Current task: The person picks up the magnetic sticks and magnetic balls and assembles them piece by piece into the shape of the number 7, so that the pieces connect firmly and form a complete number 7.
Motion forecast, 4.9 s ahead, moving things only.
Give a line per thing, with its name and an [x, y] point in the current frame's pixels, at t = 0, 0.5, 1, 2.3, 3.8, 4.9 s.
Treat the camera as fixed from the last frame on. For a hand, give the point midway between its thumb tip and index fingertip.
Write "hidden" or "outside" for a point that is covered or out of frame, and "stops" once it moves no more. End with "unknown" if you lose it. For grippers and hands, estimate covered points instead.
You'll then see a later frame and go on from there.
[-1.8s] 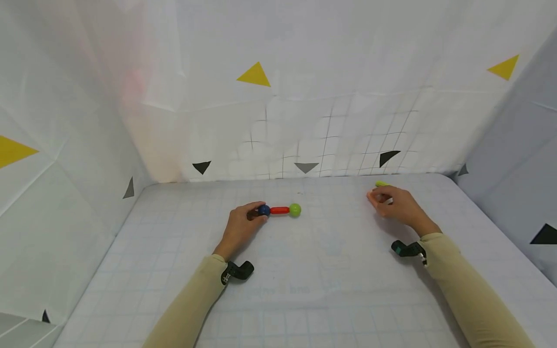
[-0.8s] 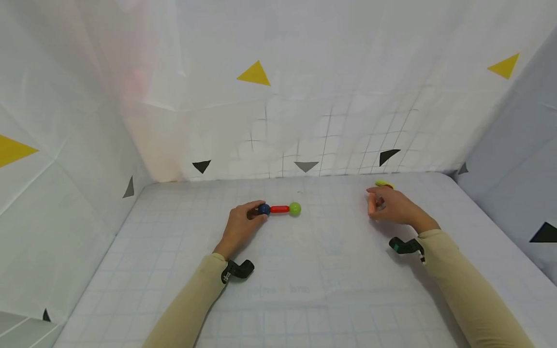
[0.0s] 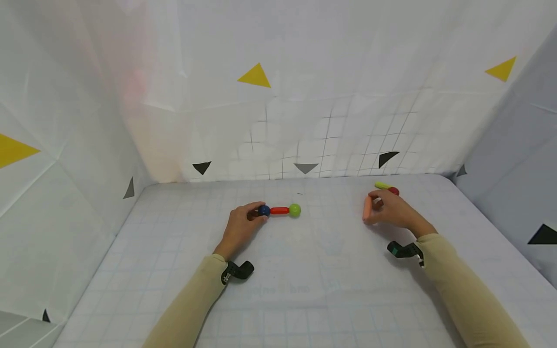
long peach magnetic stick: [367, 207] [359, 205] [349, 209] [326, 216] [301, 229] [297, 231]
right hand: [371, 209] [364, 206] [354, 208] [331, 215] [305, 229] [302, 232]

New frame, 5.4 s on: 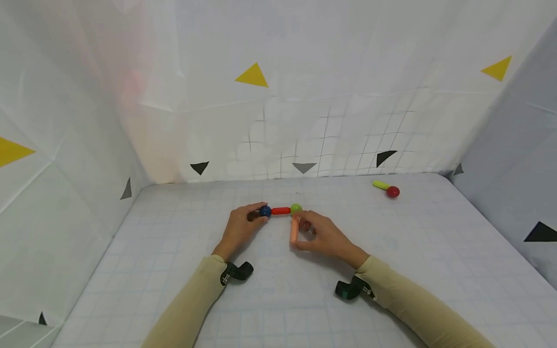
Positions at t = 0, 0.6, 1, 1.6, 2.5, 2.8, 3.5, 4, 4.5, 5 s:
left hand: [273, 212] [274, 209] [289, 214] [304, 227] stops
right hand: [298, 231] [301, 230] [302, 230] [301, 229] [316, 212] [326, 204] [353, 188] [373, 180] [384, 181] [388, 183]

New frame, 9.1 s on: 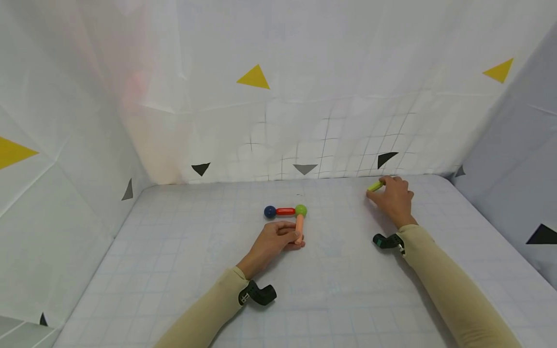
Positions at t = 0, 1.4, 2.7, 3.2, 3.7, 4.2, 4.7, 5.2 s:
short lime-yellow magnetic stick: [375, 187] [347, 199] [318, 225] [307, 239] [299, 250] [298, 252] [300, 251] [308, 246]
right hand: [380, 187] [352, 201] [323, 228] [313, 240] [304, 252] [303, 254] [303, 250] [309, 249]

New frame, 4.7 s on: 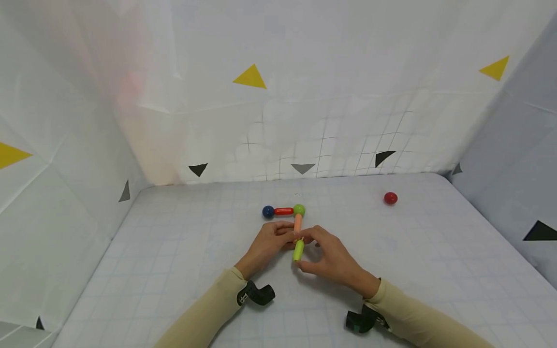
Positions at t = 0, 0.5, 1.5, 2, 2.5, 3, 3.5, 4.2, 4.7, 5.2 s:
short lime-yellow magnetic stick: [298, 250] [307, 246] [310, 238] [307, 247] [301, 252] [297, 252] stops
left hand: [302, 229] [302, 229] [304, 229] [303, 230] [303, 229] [303, 228] [303, 228] [302, 229] [302, 230] [300, 242]
right hand: [301, 250] [308, 249] [311, 239] [308, 249] [304, 254] [301, 254] stops

